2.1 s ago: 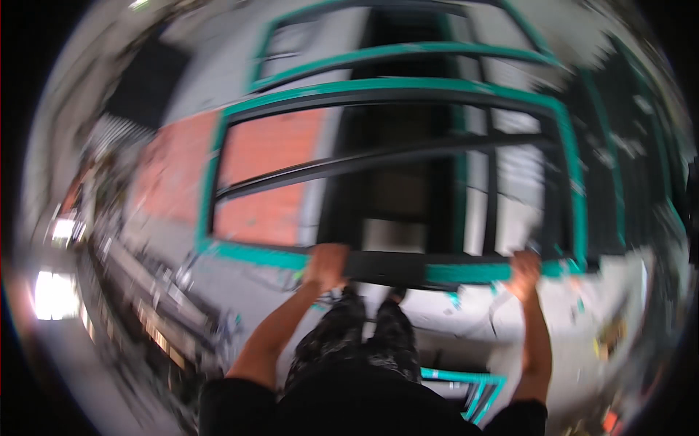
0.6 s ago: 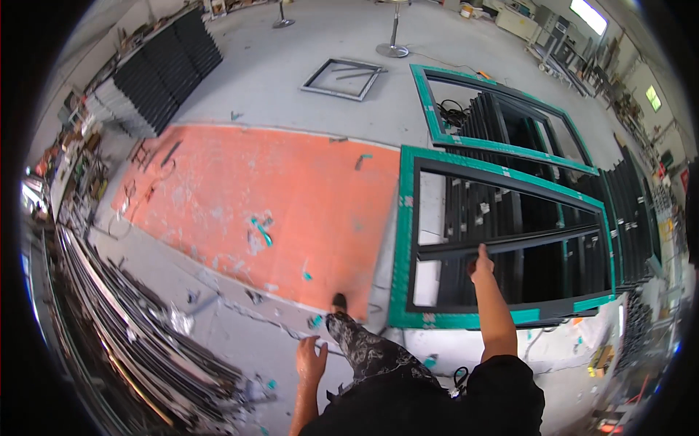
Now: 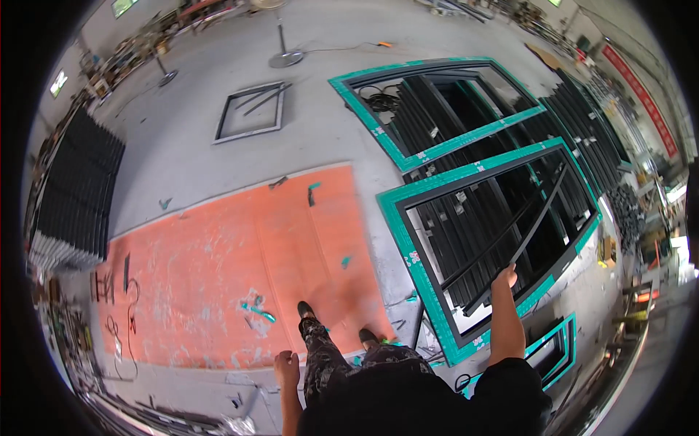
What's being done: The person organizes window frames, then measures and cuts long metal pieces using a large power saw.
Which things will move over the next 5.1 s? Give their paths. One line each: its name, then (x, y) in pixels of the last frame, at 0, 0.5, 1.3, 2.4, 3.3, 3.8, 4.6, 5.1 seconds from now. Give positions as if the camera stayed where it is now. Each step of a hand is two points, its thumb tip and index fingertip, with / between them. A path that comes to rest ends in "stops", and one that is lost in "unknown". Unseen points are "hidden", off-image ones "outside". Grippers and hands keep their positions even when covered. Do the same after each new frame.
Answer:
long dark metal strip: (532, 234) (526, 197) (443, 90) (414, 86) stops
left hand: (295, 356)/(290, 354) (273, 198)/(271, 197) (340, 98)/(340, 94) (351, 94)/(348, 96) (351, 94)/(347, 95) (351, 94)/(347, 95) (367, 104)/(362, 91) (363, 109)/(359, 94)
right hand: (514, 262)/(504, 271) (489, 237)/(479, 246) (419, 100)/(416, 113) (391, 92)/(387, 102) (386, 94)/(386, 101) stops

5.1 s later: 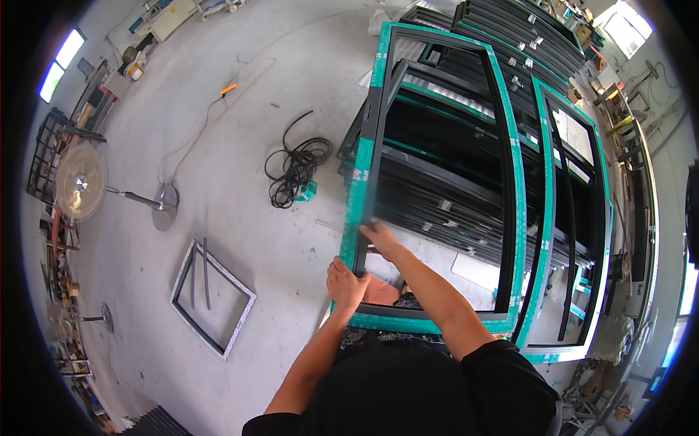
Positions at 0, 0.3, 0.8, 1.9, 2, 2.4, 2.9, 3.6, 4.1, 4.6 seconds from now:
long dark metal strip: (374, 174) (373, 181) (372, 177) (372, 175) (370, 173) (370, 164) (457, 169) (507, 186) (505, 184) (504, 179)
left hand: (364, 271)/(338, 259) (364, 265)/(338, 251) (362, 268)/(341, 259) (344, 263)/(338, 260) (343, 261)/(336, 259) (337, 261)/(329, 258) (337, 258)/(329, 255) (491, 292)/(485, 293) (497, 295)/(488, 297) (494, 291)/(485, 292)
right hand: (360, 224)/(362, 228) (359, 218)/(363, 222) (356, 221)/(363, 226) (357, 215)/(359, 222) (355, 214)/(357, 221) (351, 218)/(358, 224) (454, 256)/(453, 268) (496, 240)/(493, 251) (496, 240)/(495, 253) (496, 235)/(495, 247)

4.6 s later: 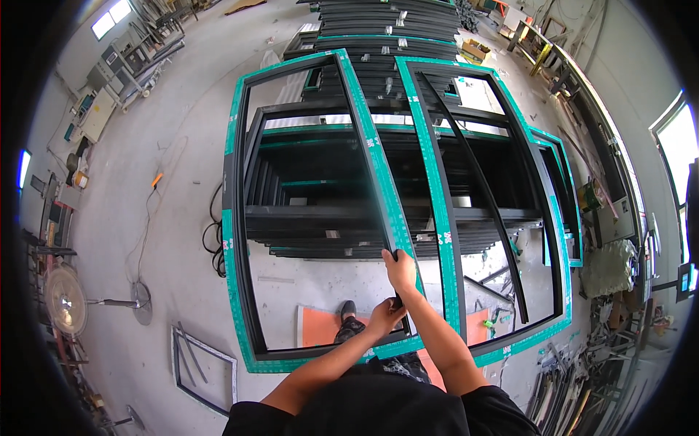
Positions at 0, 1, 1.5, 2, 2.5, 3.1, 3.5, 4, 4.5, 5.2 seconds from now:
long dark metal strip: (374, 191) (371, 206) (371, 205) (367, 205) (349, 207) (446, 149) (597, 254) (598, 274) (601, 244) (586, 219)
long dark metal strip: (486, 191) (486, 191) (486, 191) (486, 191) (494, 209) (587, 265) (616, 340) (586, 359) (615, 303) (625, 244)
left hand: (406, 308)/(399, 311) (404, 308)/(398, 307) (399, 305)/(397, 303) (385, 281)/(381, 283) (362, 299)/(358, 305) (426, 302)/(422, 303) (560, 330)/(553, 328) (579, 316)/(574, 318) (594, 277)/(589, 280) (589, 254)/(585, 258)
right hand: (384, 252)/(392, 263) (433, 276)/(435, 274) (431, 286)/(433, 284) (471, 283)/(474, 279) (505, 294)/(511, 293) (512, 367)/(515, 367) (546, 399)/(552, 400) (546, 382)/(542, 387) (583, 339)/(582, 342) (610, 256)/(609, 260)

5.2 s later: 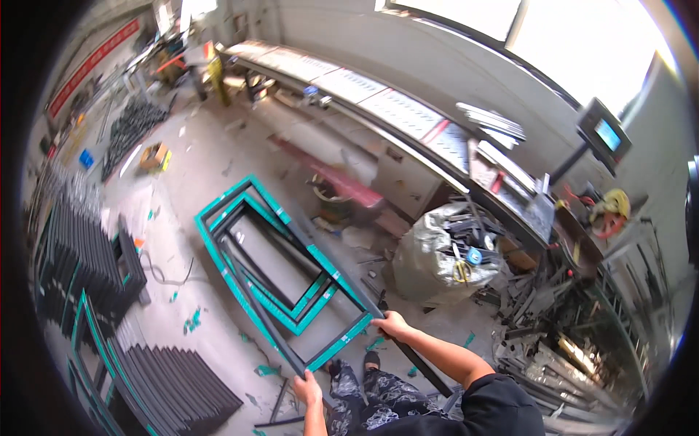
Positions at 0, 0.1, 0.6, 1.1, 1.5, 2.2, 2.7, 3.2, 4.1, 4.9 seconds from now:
long dark metal strip: (265, 325) (271, 318) (295, 269) (304, 265) (308, 270) (311, 264) (327, 278) (333, 280) (316, 265) (314, 263)
long dark metal strip: (371, 305) (358, 294) (335, 266) (348, 269) (347, 267) (347, 265) (355, 268) (352, 272) (342, 262) (345, 261)
left hand: (307, 371)/(305, 379) (314, 359)/(312, 365) (336, 324)/(333, 331) (339, 305)/(336, 309) (344, 311)/(339, 315) (348, 303)/(345, 307) (351, 298)/(347, 304) (352, 294)/(349, 300) (349, 300)/(350, 306) (345, 298)/(347, 305)
right hand: (372, 322)/(379, 326) (366, 311)/(371, 316) (364, 317)/(368, 320) (371, 325)/(376, 328) (368, 322)/(372, 324) (368, 321)/(372, 323) (378, 310)/(382, 312) stops

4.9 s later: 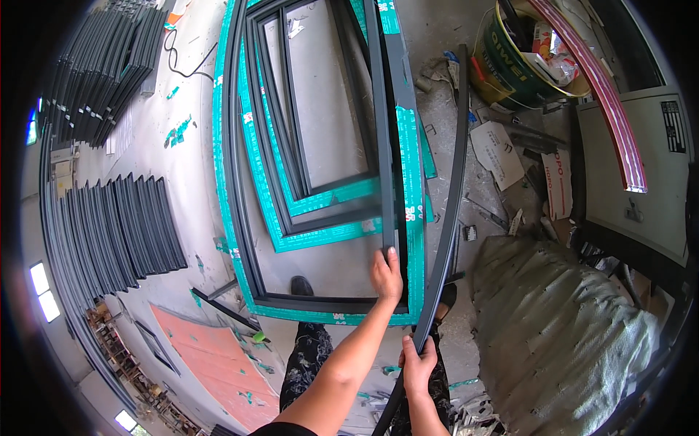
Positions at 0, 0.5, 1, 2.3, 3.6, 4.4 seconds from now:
long dark metal strip: (384, 142) (384, 142) (388, 145) (400, 190) hidden hidden
left hand: (391, 250)/(387, 257) (394, 259)/(390, 266) (396, 258)/(393, 265) (408, 248)/(399, 253) outside/(177, 410) unknown

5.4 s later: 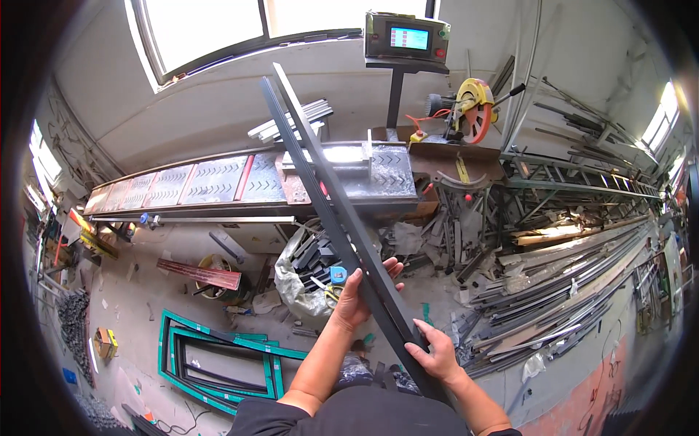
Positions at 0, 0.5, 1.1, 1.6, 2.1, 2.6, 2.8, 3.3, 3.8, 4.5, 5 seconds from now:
long dark metal strip: (333, 234) (397, 236) (521, 297) (570, 293) (561, 273) (538, 274) (532, 284) (529, 273) (520, 285) (529, 259) (529, 259)
long dark metal strip: (352, 227) (406, 235) (527, 299) (574, 294) (565, 275) (541, 275) (535, 285) (531, 273) (522, 285) (531, 259) (531, 259)
left hand: (359, 270)/(380, 251) (375, 248)/(393, 247) (505, 237)/(499, 248) (582, 257)/(574, 255) (538, 307)/(534, 305) (514, 234)/(510, 235) (510, 213)/(507, 214) (513, 184)/(508, 176) (507, 177)/(502, 170) (514, 178)/(507, 172) (515, 181)/(506, 175)
right hand: (410, 347)/(417, 323) (390, 355)/(413, 316) (455, 361)/(465, 349) (489, 337)/(495, 333) (512, 302)/(522, 295) (509, 299)/(510, 301) (506, 309)/(510, 310) (507, 291)/(509, 294) (506, 299)/(508, 303) (492, 243)/(490, 244) (496, 236)/(496, 236)

